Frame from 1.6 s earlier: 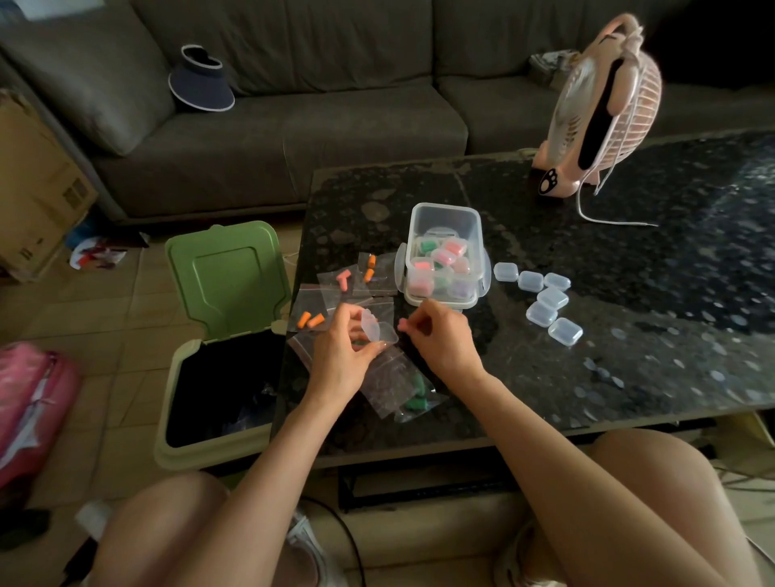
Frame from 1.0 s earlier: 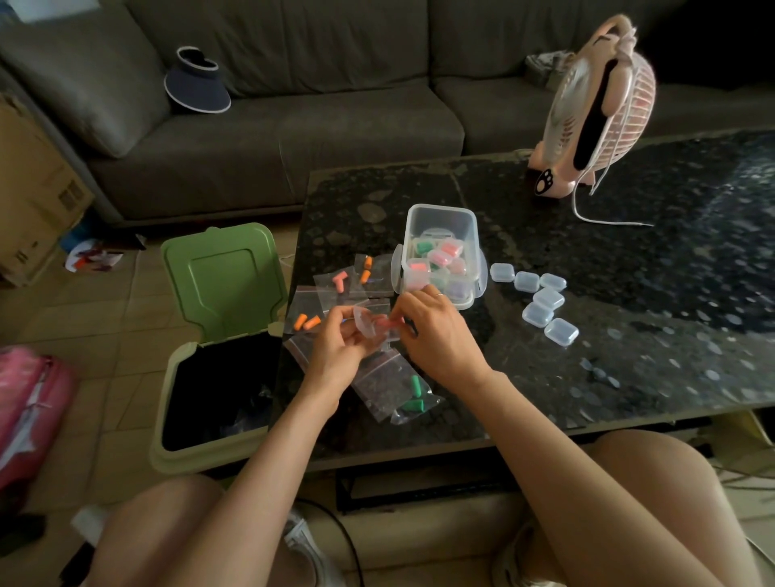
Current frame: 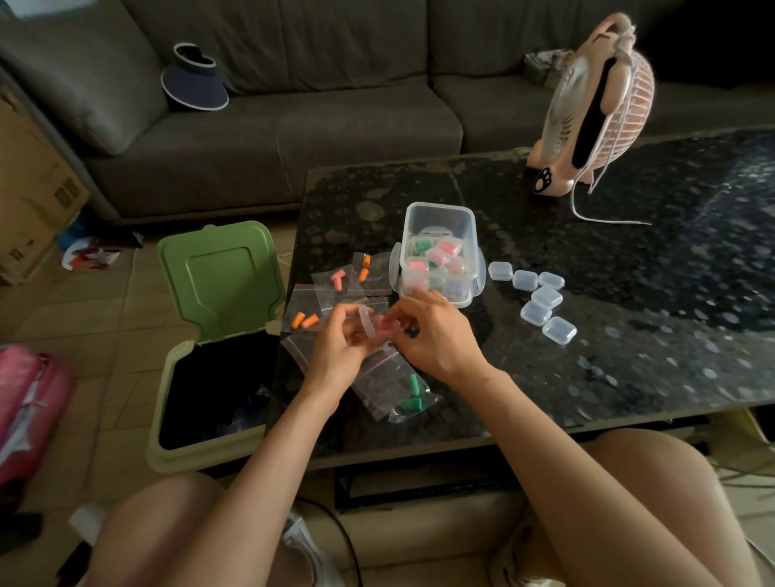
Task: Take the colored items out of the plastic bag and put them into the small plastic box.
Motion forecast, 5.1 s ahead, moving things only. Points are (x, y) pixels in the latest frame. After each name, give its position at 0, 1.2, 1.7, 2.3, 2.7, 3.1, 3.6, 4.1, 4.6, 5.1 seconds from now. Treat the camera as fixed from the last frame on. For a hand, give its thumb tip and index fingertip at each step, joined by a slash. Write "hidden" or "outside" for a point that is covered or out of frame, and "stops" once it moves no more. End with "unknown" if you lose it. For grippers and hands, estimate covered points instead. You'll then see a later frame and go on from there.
small clear plastic box: (377, 326) (440, 257) stops
pink earplugs: (385, 326) (440, 257) stops
empty clear zip bag: (380, 385) (389, 373) (386, 375) (215, 341) hidden hidden hidden hidden hidden hidden
clear zip bag: (411, 397) (411, 397) (411, 397) (390, 389) (380, 386) (379, 376) (394, 383) (389, 385) (381, 375) (391, 371)
green earplug: (411, 403) (411, 403) (411, 403) (410, 405) (386, 410) (380, 393) (396, 402) (392, 405) (384, 395) (392, 393)
green earplug: (414, 384) (414, 384) (414, 384) (413, 390) (381, 405) (398, 379) (407, 379) (404, 392) (390, 382) (399, 384)
left hand: (392, 332)/(374, 309) (395, 369)/(377, 331) (387, 348)/(386, 346) (223, 317)/(215, 323) (237, 338)/(234, 342) (375, 336)/(371, 327) (395, 337)/(391, 342) (398, 340)/(367, 348) (392, 339)/(375, 345) (394, 340)/(389, 336)
right hand: (384, 328)/(387, 320) (448, 264)/(448, 253) (412, 298)/(405, 294) (380, 371)/(393, 350) (383, 363)/(386, 355) (381, 357)/(384, 334) (394, 351)/(397, 329) (397, 355)/(400, 338) (388, 348)/(396, 348) (400, 356)/(393, 335)

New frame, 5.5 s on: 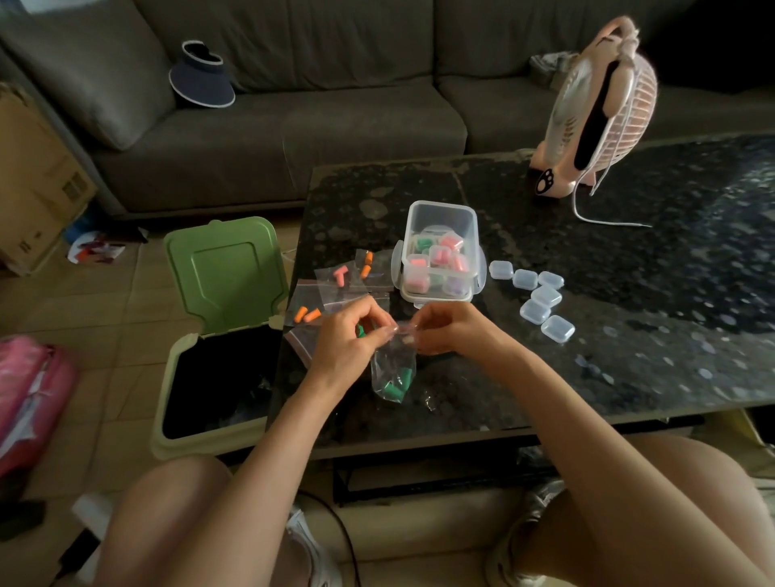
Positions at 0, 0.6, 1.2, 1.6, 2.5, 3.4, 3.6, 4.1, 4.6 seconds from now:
clear zip bag: (394, 367) (436, 330) (439, 329) (437, 328) (390, 299) (407, 325) stops
green earplug: (392, 391) (450, 323) (437, 338) (434, 342) (409, 352) (409, 352) (409, 352) hidden hidden
green earplug: (404, 379) (456, 319) (455, 318) (439, 334) (425, 343) (425, 343) (425, 343) hidden hidden
small clear plastic box: (535, 311) hidden hidden hidden hidden (456, 323) (427, 320) (404, 335) (396, 333)
left hand: (394, 327)/(389, 333) (410, 326)/(410, 336) (404, 324)/(408, 341) (399, 324)/(401, 335) (370, 302)/(357, 296) (384, 322)/(388, 311) (413, 338)/(405, 306) (424, 356)/(406, 320) (414, 345)/(398, 321)
right hand: (407, 345)/(411, 336) (482, 324)/(465, 312) (468, 305)/(466, 292) (460, 302)/(455, 288) (483, 301)/(479, 286) (451, 322)/(449, 302) (421, 333)/(420, 293) (406, 355)/(399, 306) (396, 327)/(392, 316)

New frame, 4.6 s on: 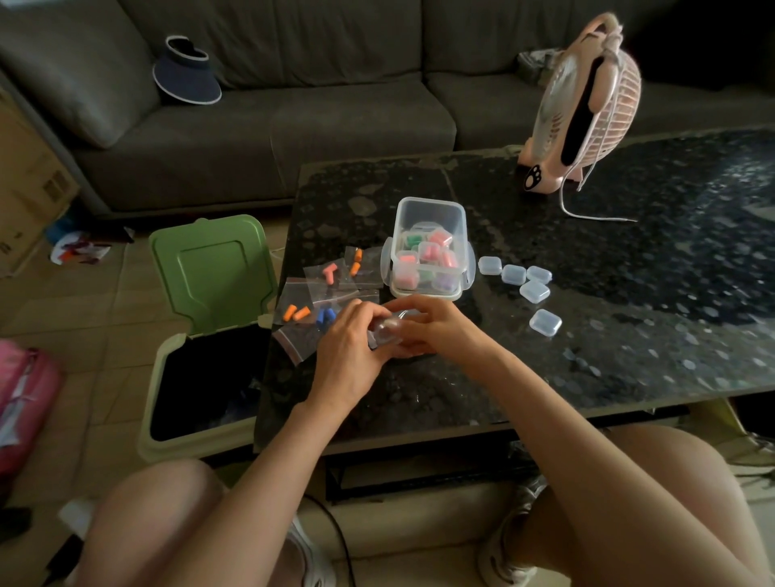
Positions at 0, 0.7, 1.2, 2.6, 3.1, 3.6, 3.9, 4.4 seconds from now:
green earplug: hidden hidden hidden (396, 347) (391, 330) (392, 326) (383, 327) (409, 319)
green earplug: hidden hidden hidden hidden hidden (396, 321) (385, 323) (412, 316)
small clear plastic box: (385, 329) (391, 330) (392, 324) (366, 322) (382, 323) (387, 323) (383, 324) (410, 317)
left hand: (404, 342)/(387, 317) (412, 346)/(393, 315) (405, 339)/(390, 315) (380, 332)/(357, 313) (391, 337)/(370, 312) (403, 339)/(383, 312) (398, 339)/(381, 310) (371, 318)/(359, 300)
right hand: (385, 323)/(382, 312) (386, 322)/(383, 312) (393, 321)/(384, 312) (399, 349)/(397, 329) (414, 308)/(400, 294) (392, 326)/(394, 313) (390, 303)/(390, 303) (401, 318)/(407, 309)

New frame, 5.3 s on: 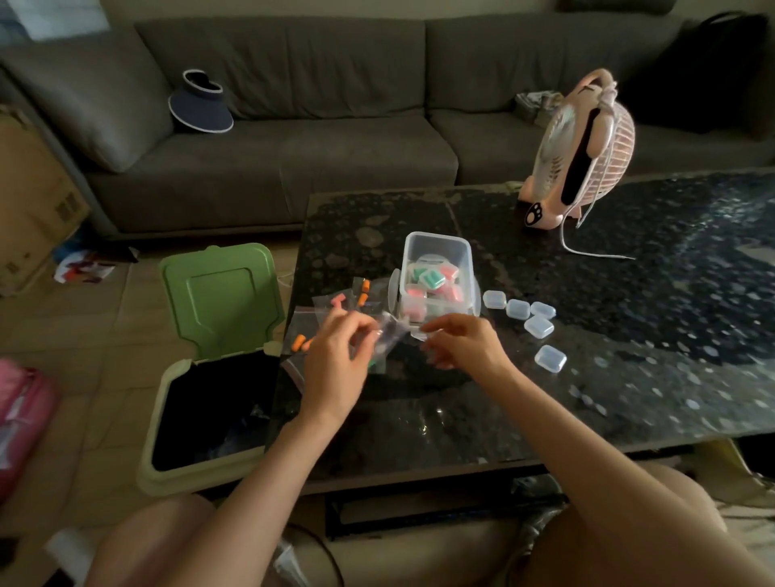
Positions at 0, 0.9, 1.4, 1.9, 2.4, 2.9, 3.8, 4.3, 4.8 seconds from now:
clear zip bag: (386, 335) (225, 405) hidden hidden hidden hidden hidden hidden hidden
clear zip bag: (294, 370) (294, 370) (294, 370) (321, 376) (398, 392) (405, 378) (395, 404) (410, 411) (408, 394)
blue earplug: (331, 346) (331, 346) (331, 346) (322, 352) (355, 371) (399, 394) (388, 416) (405, 423) (399, 404)
blue earplug: (343, 346) (343, 346) (343, 346) (336, 353) (369, 369) (411, 388) (396, 409) (414, 413) (408, 397)
left hand: (376, 332)/(374, 331) (215, 389)/(205, 388) (314, 366)/(286, 353) (303, 380)/(283, 360) (377, 383)/(365, 373) (392, 343)/(396, 348) (402, 365)/(396, 367) (411, 379)/(405, 368) (398, 364)/(393, 367)
right hand: (434, 339)/(425, 333) (376, 352)/(367, 352) (383, 358)/(375, 358) (388, 360)/(382, 359) (365, 360)/(364, 338) (402, 341)/(402, 334) (411, 379)/(410, 365) (417, 382)/(405, 372) (407, 364)/(402, 353)

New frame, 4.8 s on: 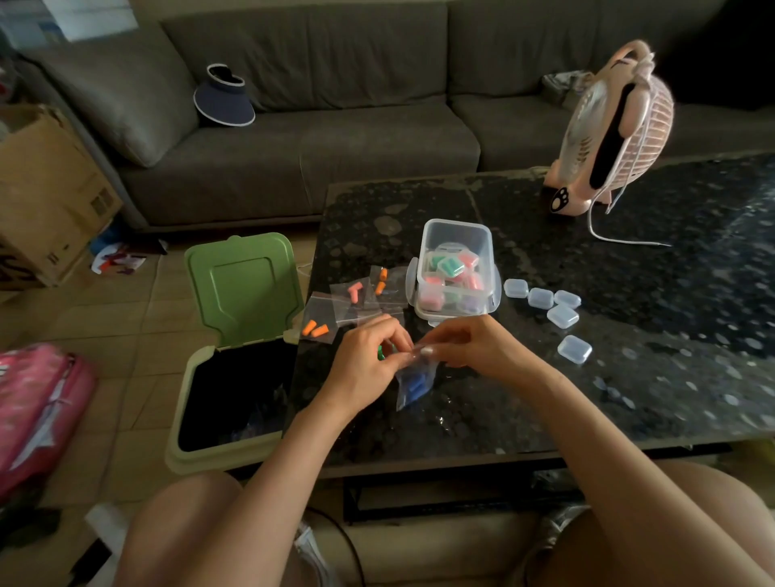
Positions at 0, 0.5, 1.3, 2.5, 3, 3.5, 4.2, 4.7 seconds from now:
clear zip bag: (417, 378) (419, 364) (421, 361) (421, 336) (395, 345) (398, 346) (405, 344) (405, 343)
blue earplug: (413, 392) (429, 388) (407, 367) (405, 374) stops
blue earplug: (421, 385) (437, 382) (417, 361) (466, 340) (466, 340) (466, 340) (466, 340) hidden
small clear plastic box: (574, 349) (574, 349) (574, 349) (574, 349) (574, 349) (574, 349) (500, 352) (443, 355)
left hand: (412, 353)/(407, 355) (390, 328)/(382, 341) (396, 355)/(395, 366) (393, 333)/(400, 345) (363, 325)/(351, 329) (383, 330)/(370, 321) (422, 361)/(413, 349) (443, 369)/(432, 338)
right hand: (421, 353)/(417, 341) (445, 377)/(436, 357) (445, 347)/(446, 345) (451, 322)/(444, 313) (450, 323)/(444, 316) (491, 327)/(497, 306) (554, 352)/(557, 335) (433, 357)/(434, 325)

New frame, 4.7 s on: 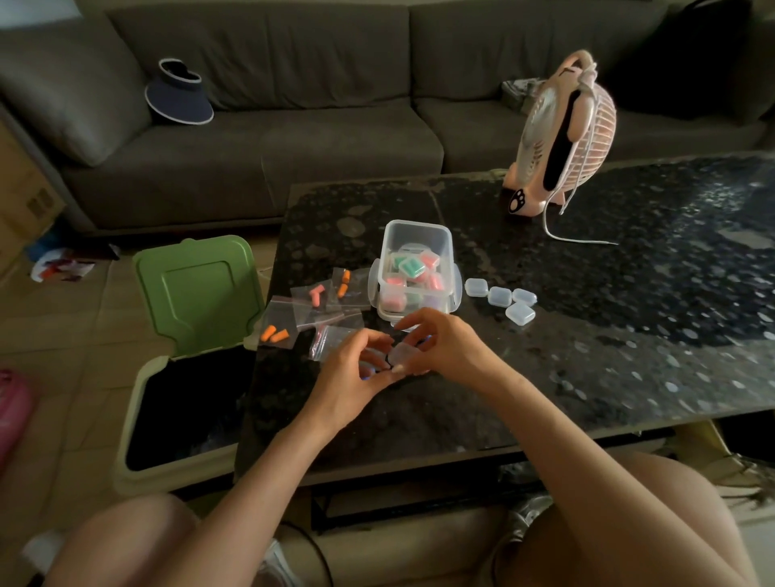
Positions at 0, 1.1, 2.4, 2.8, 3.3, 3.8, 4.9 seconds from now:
blue earplug: (366, 377) (366, 377) (366, 377) (366, 377) (366, 377) (366, 377) (379, 350)
blue earplug: hidden hidden hidden (428, 338) (422, 342) (377, 364) hidden
small clear plastic box: (403, 356) (366, 355) (361, 358) (357, 358) (348, 353) (354, 347) (372, 356)
left hand: (405, 370)/(393, 339) (387, 379)/(367, 340) (388, 373)/(355, 346) (384, 367)/(350, 344) (356, 341)/(339, 349) (358, 336)/(352, 344) (393, 365)/(368, 339)
right hand: (395, 358)/(396, 327) (362, 369)/(363, 336) (393, 324)/(399, 322) (428, 347)/(427, 324) (424, 342)/(418, 326) (384, 373)/(376, 357) (383, 352)/(386, 341)

